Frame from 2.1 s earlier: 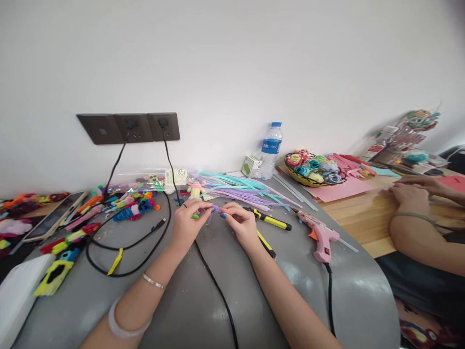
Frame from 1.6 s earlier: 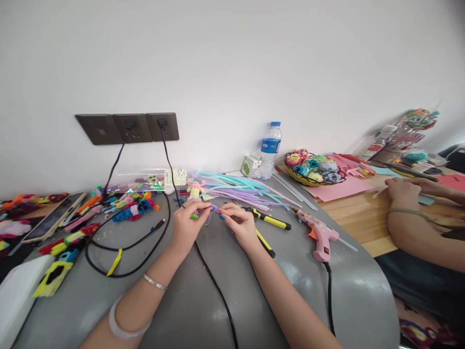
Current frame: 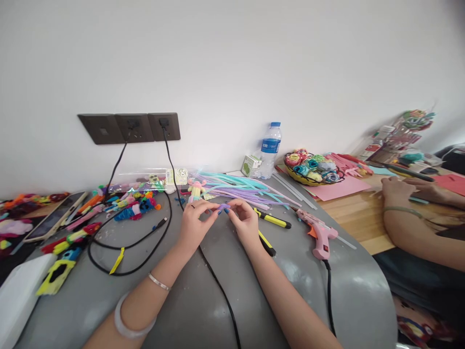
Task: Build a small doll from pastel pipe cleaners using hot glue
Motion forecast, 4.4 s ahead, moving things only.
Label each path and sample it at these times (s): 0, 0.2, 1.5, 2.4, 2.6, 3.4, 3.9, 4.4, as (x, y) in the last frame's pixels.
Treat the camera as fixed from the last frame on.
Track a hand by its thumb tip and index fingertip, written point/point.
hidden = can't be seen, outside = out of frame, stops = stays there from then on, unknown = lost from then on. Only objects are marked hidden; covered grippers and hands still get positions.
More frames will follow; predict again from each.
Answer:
short purple pipe cleaner piece: (224, 207) (225, 208) (224, 215) (218, 212) (219, 215) (220, 221) stops
left hand: (216, 209)/(220, 209) (218, 211)/(221, 212) (222, 219)/(224, 209) (215, 213)/(215, 206) (216, 214)/(216, 213) (220, 223)/(215, 222) (223, 230)/(218, 229) (219, 227)/(219, 224)
right hand: (226, 208)/(227, 206) (227, 208)/(227, 204) (225, 212)/(225, 212) (224, 212)/(222, 210) (223, 213)/(222, 210) (223, 218)/(220, 216) (223, 225)/(222, 224) (225, 221)/(222, 221)

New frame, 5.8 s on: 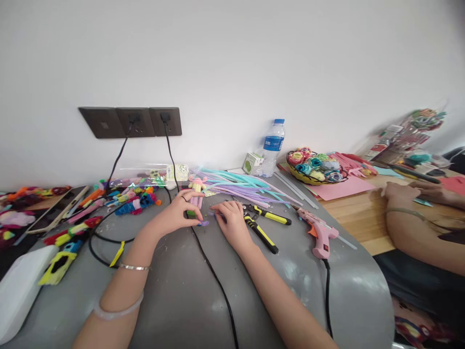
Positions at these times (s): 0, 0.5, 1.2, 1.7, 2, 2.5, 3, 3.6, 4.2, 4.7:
short purple pipe cleaner piece: hidden (210, 214) (214, 211) (217, 211) (222, 209) (218, 206) (222, 211) (222, 206) (209, 200) (216, 201)
left hand: (201, 221)/(201, 224) (204, 213)/(206, 213) (208, 210)/(208, 213) (194, 193)/(194, 196) (200, 196)/(201, 200) (207, 205)/(208, 209) (197, 194)/(196, 199) (200, 197)/(200, 203) (203, 199)/(202, 203) (208, 205)/(208, 209)
right hand: (220, 213)/(210, 211) (221, 212)/(218, 207) (222, 210)/(219, 206) (217, 210)/(214, 213) (222, 206)/(224, 213) (230, 203)/(229, 205) (222, 206)/(225, 209) (224, 206)/(222, 204) (216, 195)/(213, 196) (221, 192)/(217, 194)

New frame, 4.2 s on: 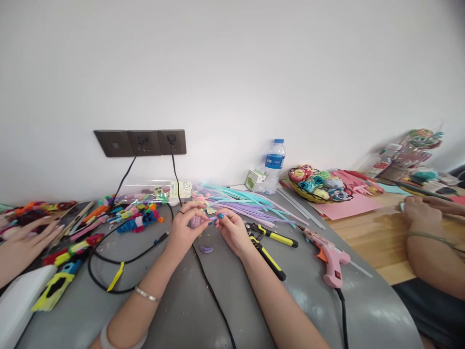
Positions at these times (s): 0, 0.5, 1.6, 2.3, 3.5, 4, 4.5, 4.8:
left hand: (206, 218)/(206, 222) (212, 224)/(211, 228) (205, 213)/(205, 216) (206, 219)/(210, 221) (208, 223)/(211, 227) (203, 213)/(206, 214) (212, 226)/(213, 228) (203, 215)/(207, 214)
right hand: (220, 214)/(217, 215) (224, 211)/(220, 213) (223, 214)/(222, 213) (227, 211)/(227, 210) (221, 215)/(221, 214) (221, 214)/(222, 213) (220, 216)/(220, 215) (225, 212)/(225, 211)

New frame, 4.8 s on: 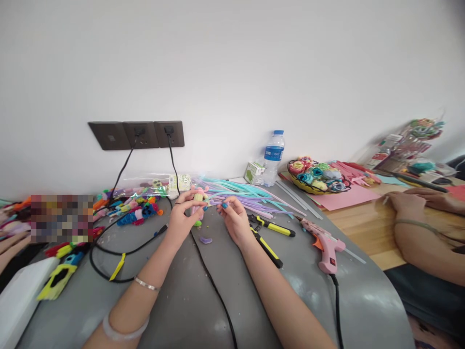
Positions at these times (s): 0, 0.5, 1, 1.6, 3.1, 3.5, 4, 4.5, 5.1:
short purple pipe cleaner piece: (215, 205) (215, 210) (215, 207) (213, 209) (215, 208) (215, 216) (213, 210) (214, 214) (213, 236)
left hand: (202, 207)/(206, 206) (207, 212)/(207, 215) (205, 209)/(208, 210) (205, 208)/(206, 212) (207, 209)/(208, 210) (212, 217)/(213, 221) (209, 210)/(210, 212) (212, 213)/(211, 217) (214, 233)/(214, 240)
right hand: (224, 204)/(224, 203) (220, 207)/(219, 207) (222, 206)/(225, 206) (217, 210)/(220, 209) (220, 207)/(222, 207) (215, 211)/(216, 211) (217, 209)/(218, 209) (215, 212)/(215, 213) (212, 235)/(215, 229)

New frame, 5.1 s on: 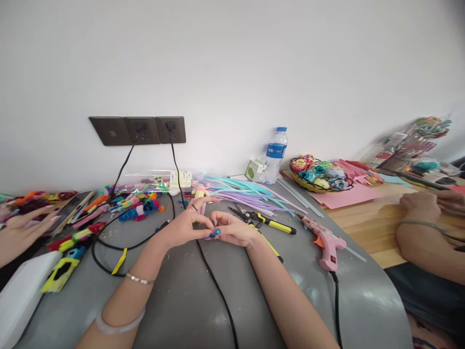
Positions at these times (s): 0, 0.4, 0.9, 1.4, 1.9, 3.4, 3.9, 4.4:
short purple pipe cleaner piece: (214, 233) (210, 221) (215, 214) (215, 214) (213, 209) (214, 211) stops
left hand: (215, 229)/(215, 236) (210, 217)/(214, 219) (198, 203)/(201, 197) (202, 207)/(203, 208) (207, 209)/(208, 210) (214, 213)/(212, 216) (214, 213)/(211, 216) (212, 213)/(215, 211)
right hand: (214, 231)/(216, 225) (213, 217)/(211, 214) (217, 213)/(212, 209) (218, 213)/(216, 209) (217, 211)/(215, 204) (215, 211)/(216, 214) (215, 210)/(219, 215) (216, 212)/(220, 217)

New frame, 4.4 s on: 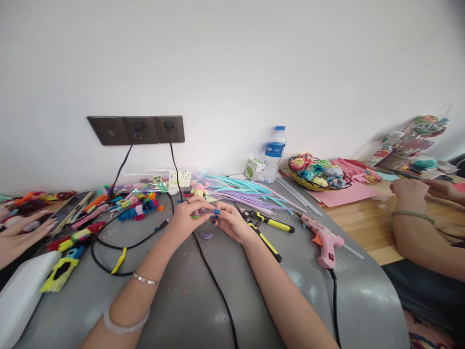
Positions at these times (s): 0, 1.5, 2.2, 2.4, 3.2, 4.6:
short purple pipe cleaner piece: (206, 236) (206, 236) (209, 233) (211, 227) (208, 210) (209, 211)
short purple pipe cleaner piece: (215, 212) (215, 208) (220, 203) (219, 203) (215, 207) (213, 210)
left hand: (211, 212)/(214, 210) (209, 211)/(211, 208) (200, 230)/(202, 234) (201, 225)/(203, 229) (207, 211)/(209, 210) (210, 209)/(209, 209)
right hand: (215, 211)/(220, 216) (215, 207)/(218, 210) (222, 202)/(224, 204) (220, 203)/(222, 204) (217, 204)/(218, 207) (214, 208)/(212, 208)

